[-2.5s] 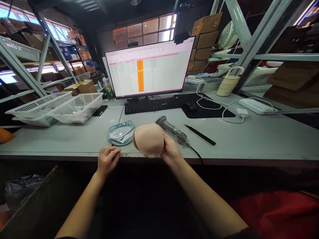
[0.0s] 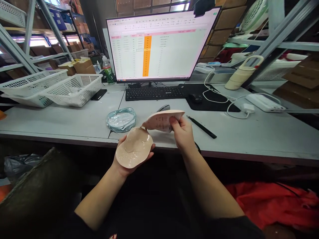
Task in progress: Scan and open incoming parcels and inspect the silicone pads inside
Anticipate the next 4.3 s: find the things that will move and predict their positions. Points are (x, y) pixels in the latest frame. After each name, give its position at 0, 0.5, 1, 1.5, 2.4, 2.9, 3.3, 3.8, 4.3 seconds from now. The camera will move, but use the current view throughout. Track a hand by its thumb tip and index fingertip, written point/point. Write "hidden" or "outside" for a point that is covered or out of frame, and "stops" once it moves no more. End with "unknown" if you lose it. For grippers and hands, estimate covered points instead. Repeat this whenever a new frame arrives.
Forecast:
beige silicone bra pads: (145, 137) (145, 132) (148, 133) (150, 134) (157, 124) (157, 124) (157, 124) (157, 124) (148, 134)
white printed paper card: (161, 122) (148, 135) (159, 103) (168, 95) (110, 102) (38, 74) hidden hidden hidden
left hand: (128, 133)/(144, 133) (142, 129)/(134, 113) unknown
right hand: (171, 118)/(167, 120) (149, 125)/(147, 127) (166, 92)/(163, 97) (182, 82)/(178, 88) unknown

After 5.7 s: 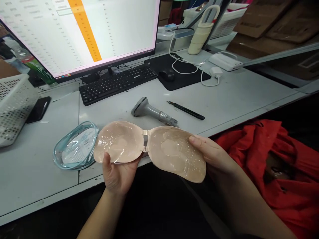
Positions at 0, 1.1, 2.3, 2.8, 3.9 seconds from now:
beige silicone bra pads: (151, 146) (163, 132) (149, 142) (153, 123) (142, 127)
clear zip pouch with light blue trim: (76, 146) (76, 146) (76, 146) (76, 146) (85, 164)
left hand: (106, 147)/(115, 133) (155, 172)/(142, 140) (99, 143)/(113, 136) (105, 149)/(85, 122) (76, 161)/(83, 147)
right hand: (187, 136)/(174, 136) (163, 140)/(154, 124) (145, 170)/(127, 160) (154, 139)/(149, 130) (148, 157)/(132, 140)

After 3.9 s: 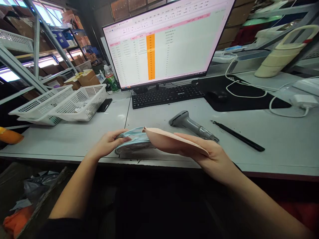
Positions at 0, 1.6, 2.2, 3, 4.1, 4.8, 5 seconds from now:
beige silicone bra pads: (173, 143) (169, 137) (152, 146) (149, 151) (144, 145) (152, 146) (150, 150)
clear zip pouch with light blue trim: (134, 141) (139, 150) (151, 145) (151, 151) (144, 149) (149, 147) (146, 149)
left hand: (128, 138)/(132, 133) (128, 151)/(147, 156) (136, 145)/(137, 149) (136, 143)/(137, 148) (135, 166)/(138, 133) (150, 159)/(154, 154) (140, 163)/(148, 155)
right hand: (182, 150)/(171, 135) (178, 134)/(167, 130) (170, 141)/(164, 144) (164, 156)/(165, 160) (160, 165)/(165, 164) (155, 159)/(155, 155) (152, 164)/(159, 159)

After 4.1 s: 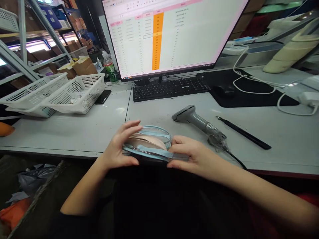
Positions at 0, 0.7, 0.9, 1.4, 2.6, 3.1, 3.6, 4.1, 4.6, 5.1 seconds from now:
beige silicone bra pads: (149, 141) (158, 142) (156, 146) hidden hidden hidden hidden hidden hidden hidden
clear zip pouch with light blue trim: (149, 145) (155, 143) (152, 146) (153, 149) (137, 142) (130, 124) (129, 135) (137, 148) (135, 150) (132, 152)
left hand: (140, 164)/(143, 128) (157, 158)/(161, 151) (146, 162)/(155, 153) (150, 146)/(140, 150) (109, 132)/(126, 127) (118, 128)/(131, 126) (111, 129)/(112, 125) (123, 132)/(122, 126) (117, 140)/(114, 127) (112, 132)/(112, 128)
right hand: (166, 162)/(170, 161) (162, 157)/(161, 152) (159, 162)/(165, 157) (155, 163)/(156, 139) (160, 169)/(167, 135) (139, 146)/(139, 148) (151, 149)/(155, 157) (166, 138)/(162, 142) (158, 146)/(155, 147) (156, 156)/(151, 158)

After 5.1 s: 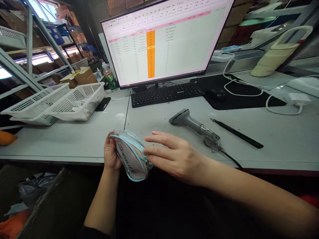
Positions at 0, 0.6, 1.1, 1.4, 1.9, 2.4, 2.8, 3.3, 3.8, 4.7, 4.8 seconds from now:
clear zip pouch with light blue trim: (131, 155) (132, 170) (133, 155) (134, 149) (133, 154) (133, 149) (143, 147) (151, 151) (148, 152) (143, 148) (142, 149)
left hand: (112, 137)/(113, 133) (129, 145)/(137, 136) (135, 162)/(135, 145) (128, 156)/(131, 146) (125, 156)/(130, 148) (128, 140)/(132, 140) (130, 137)/(135, 140) (145, 157)/(150, 135) (143, 158)/(158, 140) (140, 152)/(148, 138) (140, 155)/(147, 140)
right hand: (153, 158)/(149, 160) (149, 158)/(152, 165) (146, 148)/(149, 153) (152, 133)/(155, 137) (144, 146)/(141, 147) (133, 131)/(134, 133) (145, 134)/(147, 132) (153, 139)/(147, 136) (157, 148)/(152, 145) (153, 145)/(148, 134) (154, 146)/(149, 137)

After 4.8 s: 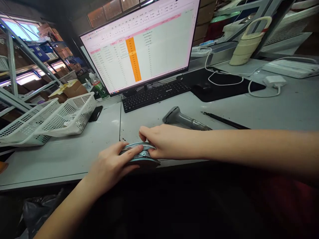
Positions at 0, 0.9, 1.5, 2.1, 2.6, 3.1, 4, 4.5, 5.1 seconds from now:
beige silicone bra pads: hidden hidden hidden hidden hidden (128, 159) (104, 133) stops
clear zip pouch with light blue trim: (141, 154) (134, 160) (125, 170) (134, 162) (136, 160) (128, 154) (104, 134) stops
left hand: (136, 163)/(141, 146) (128, 167)/(125, 147) (133, 169)/(133, 152) (137, 175)/(135, 144) (124, 167)/(130, 147) (116, 151)/(114, 136) unknown
right hand: (149, 151)/(143, 142) (151, 150)/(147, 150) (136, 165)/(143, 167) (134, 161)/(140, 164) (138, 151)/(146, 159) (156, 133)/(149, 135) (197, 89)/(199, 84) (197, 89)/(197, 85) (197, 89)/(197, 86)

